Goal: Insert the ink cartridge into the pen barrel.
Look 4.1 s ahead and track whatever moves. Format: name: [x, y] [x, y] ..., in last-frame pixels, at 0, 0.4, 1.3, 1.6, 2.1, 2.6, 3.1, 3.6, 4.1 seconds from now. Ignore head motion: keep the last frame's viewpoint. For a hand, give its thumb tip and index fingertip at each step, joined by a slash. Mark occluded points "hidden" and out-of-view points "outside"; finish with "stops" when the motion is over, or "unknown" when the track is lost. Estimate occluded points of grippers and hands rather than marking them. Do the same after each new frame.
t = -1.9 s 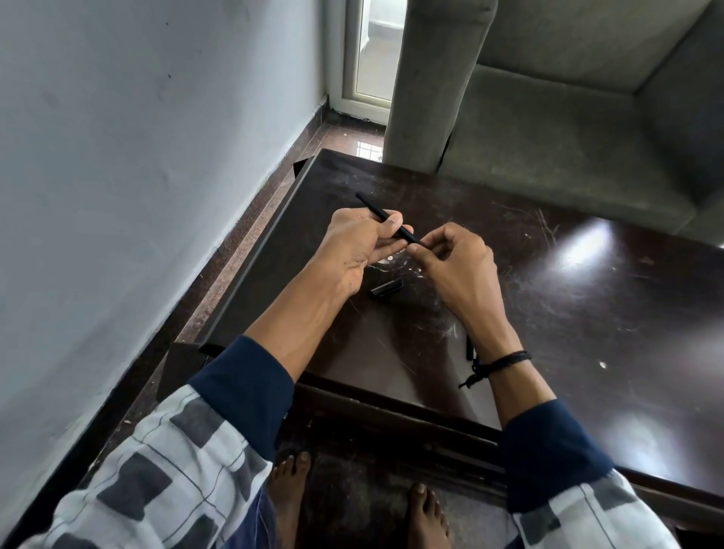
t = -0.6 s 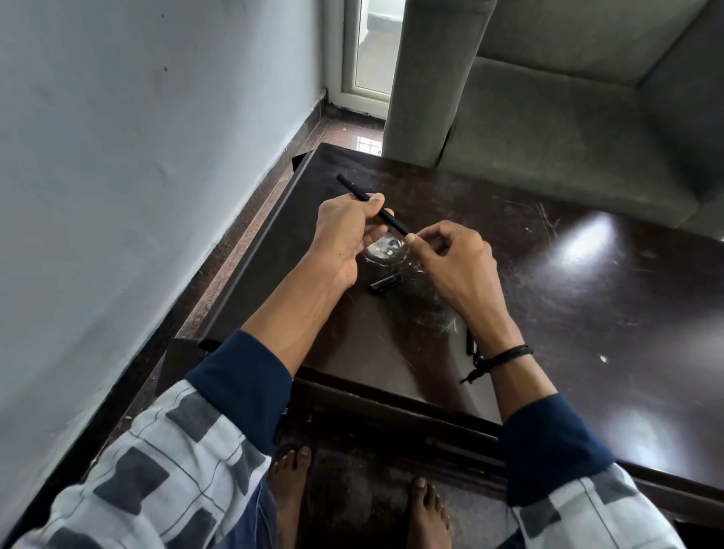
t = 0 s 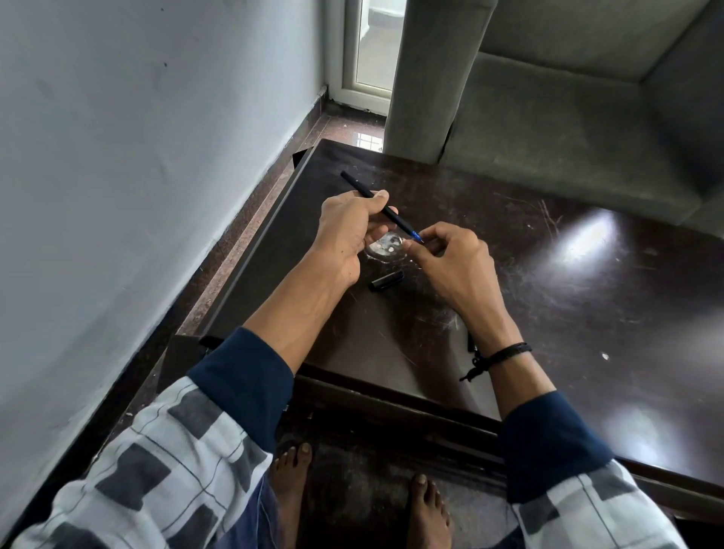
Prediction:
right hand: [407, 239]/[414, 244] [406, 239]/[414, 242] [407, 242]/[414, 245] [406, 240]/[413, 245] [405, 242]/[412, 245] [405, 242]/[411, 246] [407, 243]/[413, 244] [410, 233]/[410, 237] [415, 261]/[417, 250]

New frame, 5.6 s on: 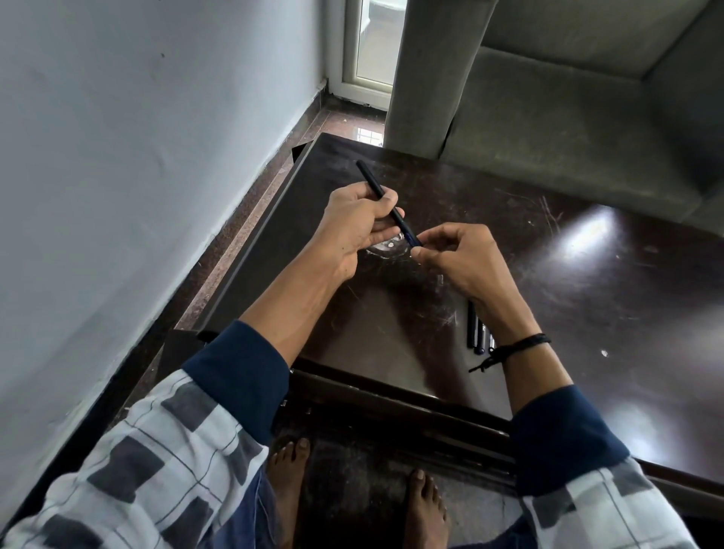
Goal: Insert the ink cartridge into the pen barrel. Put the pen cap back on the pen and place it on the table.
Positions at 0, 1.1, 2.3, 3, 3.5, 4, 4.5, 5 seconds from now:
black pen with blue tip: [388, 205] [414, 220] [404, 221] stops
black pen cap: [417, 246] [442, 240] [432, 233] stops
black pen barrel: [471, 325] [471, 325] [471, 325] [455, 306] [402, 308] [410, 282] [419, 252] [424, 252]
black pen cap: hidden hidden [474, 272] [467, 268] [405, 274] [408, 256] [410, 236] [412, 235]
left hand: [394, 198]/[396, 198] [358, 176]/[349, 172] [355, 192]/[357, 179] [359, 192]/[365, 182] [399, 218]/[403, 215] [404, 224]/[406, 222] [428, 247]/[424, 245] [426, 244]/[424, 243]
right hand: [411, 251]/[416, 244] [443, 245]/[444, 234] [493, 271]/[501, 275] [456, 288]/[466, 280] [420, 280]/[430, 277] [411, 277]/[411, 264] [421, 261]/[421, 261] [423, 256]/[421, 253]

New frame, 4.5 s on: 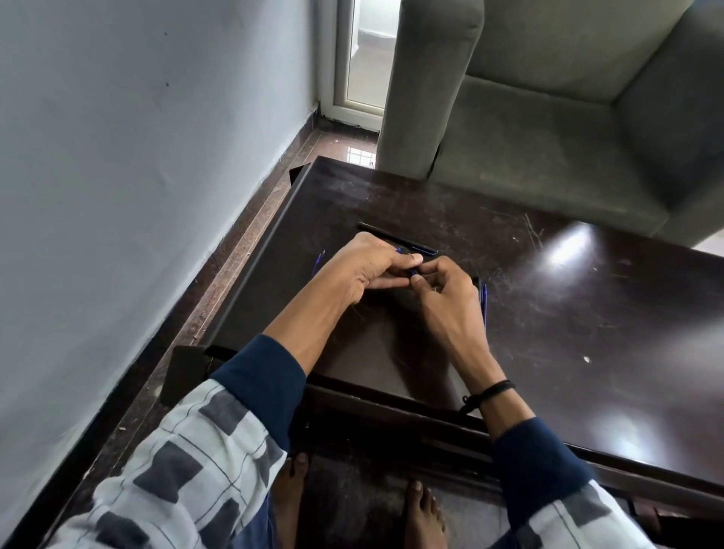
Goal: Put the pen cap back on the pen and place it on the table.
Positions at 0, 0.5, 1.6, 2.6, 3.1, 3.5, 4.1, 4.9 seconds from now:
black pen barrel: [415, 271] [419, 270] [428, 286] [424, 288] [426, 291] [419, 245] [410, 238] [407, 238]
black pen cap: [404, 254] [406, 253] [374, 295] hidden hidden [377, 288] stops
left hand: [421, 263]/[417, 261] [419, 261]/[417, 260] [413, 255]/[396, 261] [434, 273]/[430, 299] [431, 277]/[432, 298] [416, 247]/[413, 240] [417, 242]/[422, 242] [412, 240]/[417, 240]
right hand: [415, 276]/[415, 277] [416, 272]/[414, 269] [445, 261]/[452, 263] [455, 259]/[450, 251] [454, 254]/[458, 245] [448, 261]/[456, 252] [444, 252]/[440, 257] [438, 253]/[436, 259]

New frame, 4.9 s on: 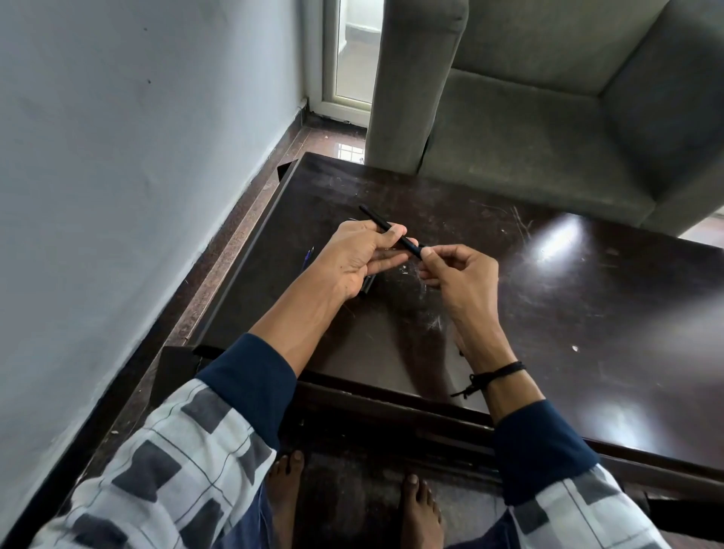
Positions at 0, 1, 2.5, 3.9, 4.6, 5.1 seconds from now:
right hand: [426, 247]/[425, 253] [420, 242]/[425, 249] [419, 245]/[425, 247] [408, 257]/[419, 252] [410, 256]/[417, 258] [405, 259]/[420, 254]

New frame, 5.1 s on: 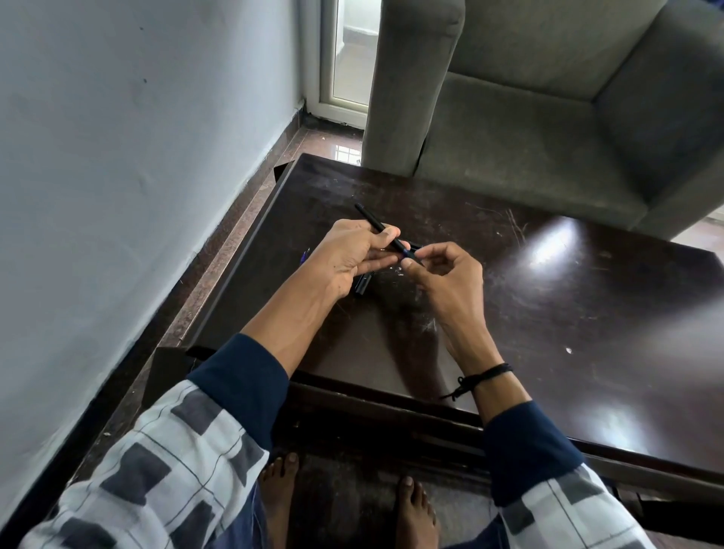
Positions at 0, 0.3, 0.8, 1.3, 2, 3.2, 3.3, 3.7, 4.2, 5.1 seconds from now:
black pen barrel: [381, 229] [380, 228] [380, 228] [381, 227] [373, 225] [342, 209] [343, 210] [362, 222] [373, 223] [350, 210]
blue ink cartridge: hidden hidden hidden hidden [402, 251] [386, 233] [387, 234] [408, 240] [431, 240] [484, 325]
left hand: [392, 235]/[397, 235] [391, 235]/[396, 233] [393, 235]/[398, 235] [394, 237]/[399, 235] [386, 230]/[391, 230] [356, 213]/[361, 211] [357, 213]/[362, 211] [378, 228]/[383, 224] [387, 228]/[392, 224] [366, 214]/[371, 212]
right hand: [401, 261]/[415, 256] [412, 253]/[412, 260] [400, 256]/[414, 249] [408, 253]/[412, 258] [409, 260]/[411, 253] [401, 302]/[404, 297] [400, 305]/[402, 299] [418, 265]/[426, 251] [435, 249]/[434, 238] [471, 291]/[487, 304]

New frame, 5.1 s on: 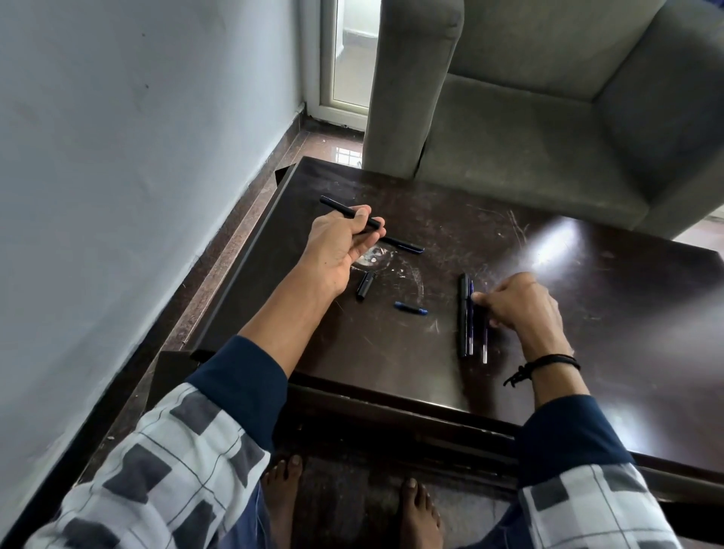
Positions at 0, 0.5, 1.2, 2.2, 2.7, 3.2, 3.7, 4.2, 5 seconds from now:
black pen barrel: [351, 213] [339, 205] [282, 185] [284, 185] [287, 186] [315, 191] [355, 210] [327, 201] [352, 212]
blue ink cartridge: [485, 326] [472, 319] stops
blue ink cartridge: [296, 282] [296, 282] [296, 282] [296, 282] [301, 314] [338, 248] [359, 243] [376, 238] [384, 241]
left hand: [367, 217]/[372, 215] [355, 208]/[359, 207] [300, 185]/[306, 185] [302, 186]/[305, 186] [305, 187]/[309, 186] [332, 195]/[336, 194] [368, 221]/[376, 221] [343, 209]/[346, 207] [366, 219]/[370, 219]
right hand: [472, 292]/[489, 305] [489, 292]/[489, 294] [377, 280]/[377, 274] [314, 308]/[297, 289] [315, 310]/[303, 307] [357, 251]/[350, 249] [388, 247]/[383, 242] [397, 246]/[390, 246] [396, 249]/[393, 246]

